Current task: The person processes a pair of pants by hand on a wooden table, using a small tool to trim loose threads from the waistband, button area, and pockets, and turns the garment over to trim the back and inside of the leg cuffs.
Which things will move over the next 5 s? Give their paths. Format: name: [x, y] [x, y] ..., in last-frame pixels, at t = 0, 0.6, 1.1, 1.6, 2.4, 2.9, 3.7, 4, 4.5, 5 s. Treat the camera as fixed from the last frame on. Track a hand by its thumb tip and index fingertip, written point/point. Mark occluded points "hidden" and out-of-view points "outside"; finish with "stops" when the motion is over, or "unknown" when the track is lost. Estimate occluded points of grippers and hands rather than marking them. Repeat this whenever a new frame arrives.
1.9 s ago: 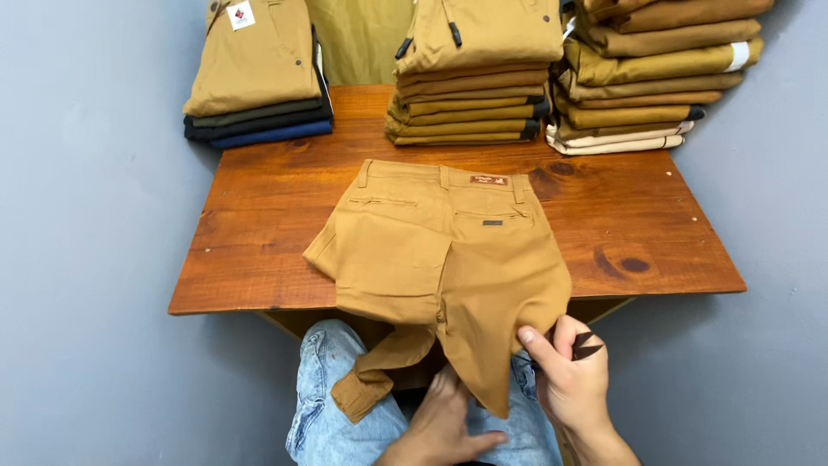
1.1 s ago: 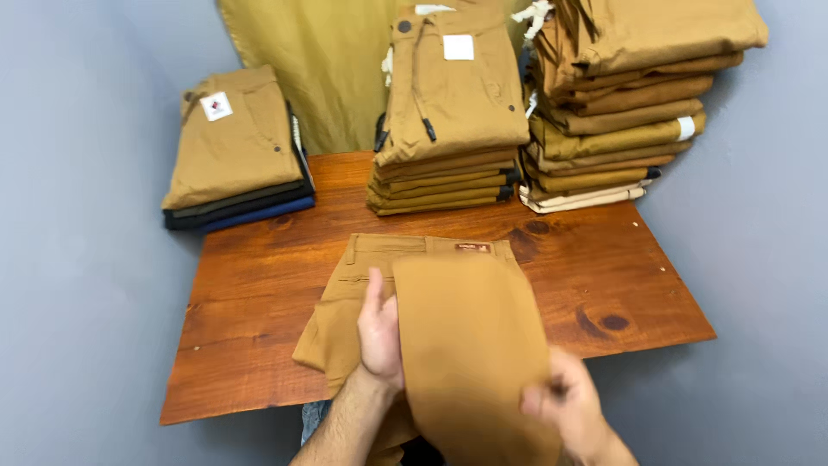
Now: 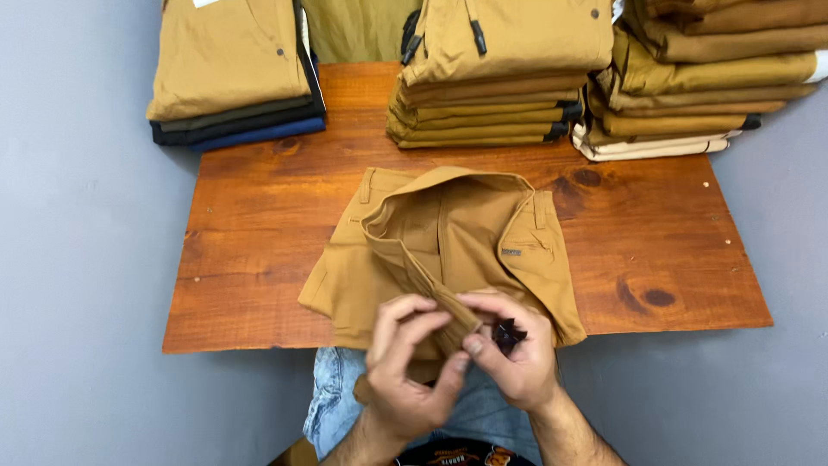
blue thread snips with white cord: [507, 337] [490, 343] [475, 350] [532, 354] [483, 301] [489, 292] [499, 283] [492, 293] [463, 285] [508, 304]
left hand: [458, 356]/[444, 321] [434, 354]/[426, 301] [434, 330]/[439, 309] [357, 353]/[367, 348] [422, 318]/[436, 275] [419, 305]/[416, 288] [438, 318]/[416, 334] [448, 380]/[440, 370] [448, 348]/[451, 339] [487, 398]/[479, 366]
right hand: [468, 347]/[462, 314] [434, 368]/[443, 328] [446, 349]/[461, 333] [508, 325]/[519, 349] [461, 292]/[452, 272] [451, 326]/[441, 295] [454, 295]/[464, 263] [442, 316]/[441, 268] [428, 304]/[445, 293] [481, 349]/[470, 294]

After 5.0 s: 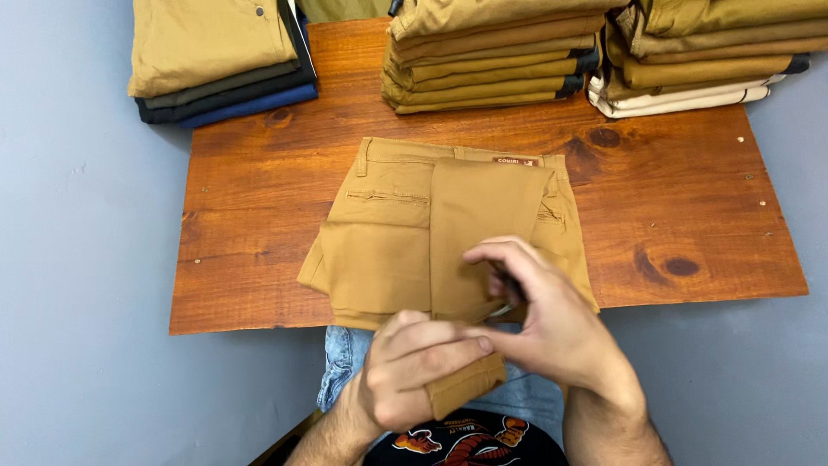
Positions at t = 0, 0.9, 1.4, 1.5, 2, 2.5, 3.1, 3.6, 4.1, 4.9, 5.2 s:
blue thread snips with white cord: [508, 281] [486, 342] [483, 343] [483, 343] [480, 338] [478, 335] [506, 314] [518, 350] [502, 313] [518, 294] [525, 302]
left hand: [485, 382]/[476, 350] [449, 366]/[439, 358] [446, 368]/[440, 357] [445, 367]/[438, 361] [445, 365]/[429, 371] [451, 363]/[432, 366] [438, 356]/[424, 362] [445, 346]/[430, 357] [438, 353]/[430, 368] [437, 347]/[426, 363] [435, 343]/[426, 354]
right hand: [481, 330]/[467, 272] [486, 351]/[485, 339] [482, 350]/[483, 338] [480, 352]/[482, 337] [476, 350]/[478, 330] [480, 350]/[468, 323] [521, 333]/[502, 308] [471, 341]/[473, 339] [485, 329]/[488, 335] [504, 313]/[502, 325] [521, 321]/[493, 298]

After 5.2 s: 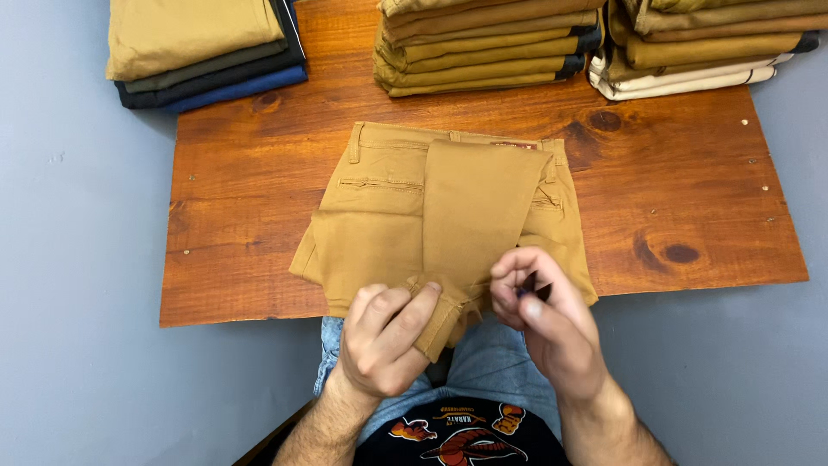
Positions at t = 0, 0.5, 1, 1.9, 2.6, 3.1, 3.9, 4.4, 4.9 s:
tan jogger pants: [436, 237] [437, 237] [436, 238] [437, 237] [443, 248] [451, 245] [434, 259] [445, 283] [452, 271]
blue thread snips with white cord: [530, 290] [497, 339] [493, 336] [662, 392] [745, 391] [704, 203] stops
left hand: [435, 333]/[426, 343] [430, 332]/[432, 335] [435, 334]/[433, 338] [433, 323]/[425, 335] [491, 429]/[471, 395] [353, 274]/[339, 253] [382, 344]/[378, 337] [252, 338]/[255, 341] [353, 270]/[322, 239]
right hand: [524, 309]/[495, 286] [473, 346]/[465, 334] [471, 344]/[470, 327] [584, 381]/[621, 349] [721, 428]/[707, 413] [698, 225]/[708, 191] [497, 268]/[507, 199] [738, 393]/[687, 381] [540, 278]/[562, 239]

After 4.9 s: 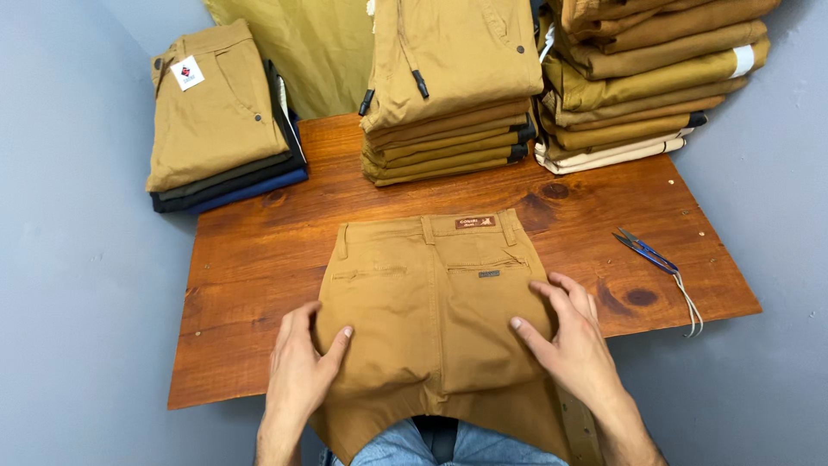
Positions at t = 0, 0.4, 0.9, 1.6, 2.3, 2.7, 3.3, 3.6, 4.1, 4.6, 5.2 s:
tan jogger pants: [437, 330] [438, 337] [455, 337] [437, 360] [276, 376] [310, 377] [350, 381] [348, 377] [398, 401] [418, 369] [435, 369]
left hand: [347, 336]/[319, 311] [347, 327]/[342, 320] [361, 352]/[370, 337] [405, 442]/[379, 361] [191, 420]/[182, 373] [255, 407]/[273, 357] [299, 403]/[314, 355] [284, 410]/[291, 355] [357, 392]/[368, 373] [405, 332]/[399, 323] [422, 320]/[430, 329]
right hand: [518, 330]/[533, 293] [518, 295]/[541, 268] [561, 308]/[553, 307] outside/[413, 425] [414, 449]/[410, 410] [392, 409]/[388, 388] [405, 394]/[411, 400] [427, 363]/[437, 352] [429, 358]/[419, 344] [424, 283]/[416, 319] [429, 267]/[453, 271]

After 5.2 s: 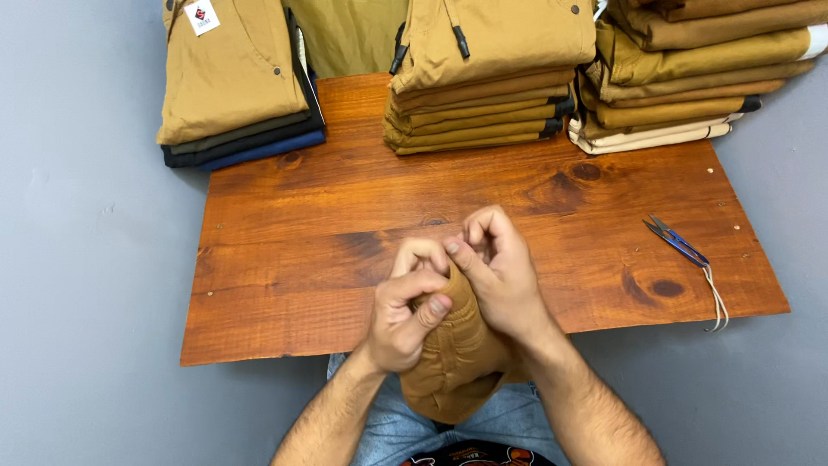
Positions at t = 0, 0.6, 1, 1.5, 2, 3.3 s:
tan jogger pants: [455, 349] [464, 345] [476, 347] stops
blue thread snips with white cord: [679, 243] [656, 227] [662, 227] [563, 319] [508, 331] [528, 323]
left hand: [447, 300]/[453, 309] [445, 324]/[452, 330] [454, 329]/[460, 332] [458, 333]/[464, 333] [459, 345]/[465, 346] [466, 347]/[473, 345]
right hand: [453, 244]/[478, 250] [644, 240]/[657, 216] [662, 246]/[672, 231] [554, 335]/[545, 312] [491, 346]/[488, 325] [470, 359]/[477, 279]

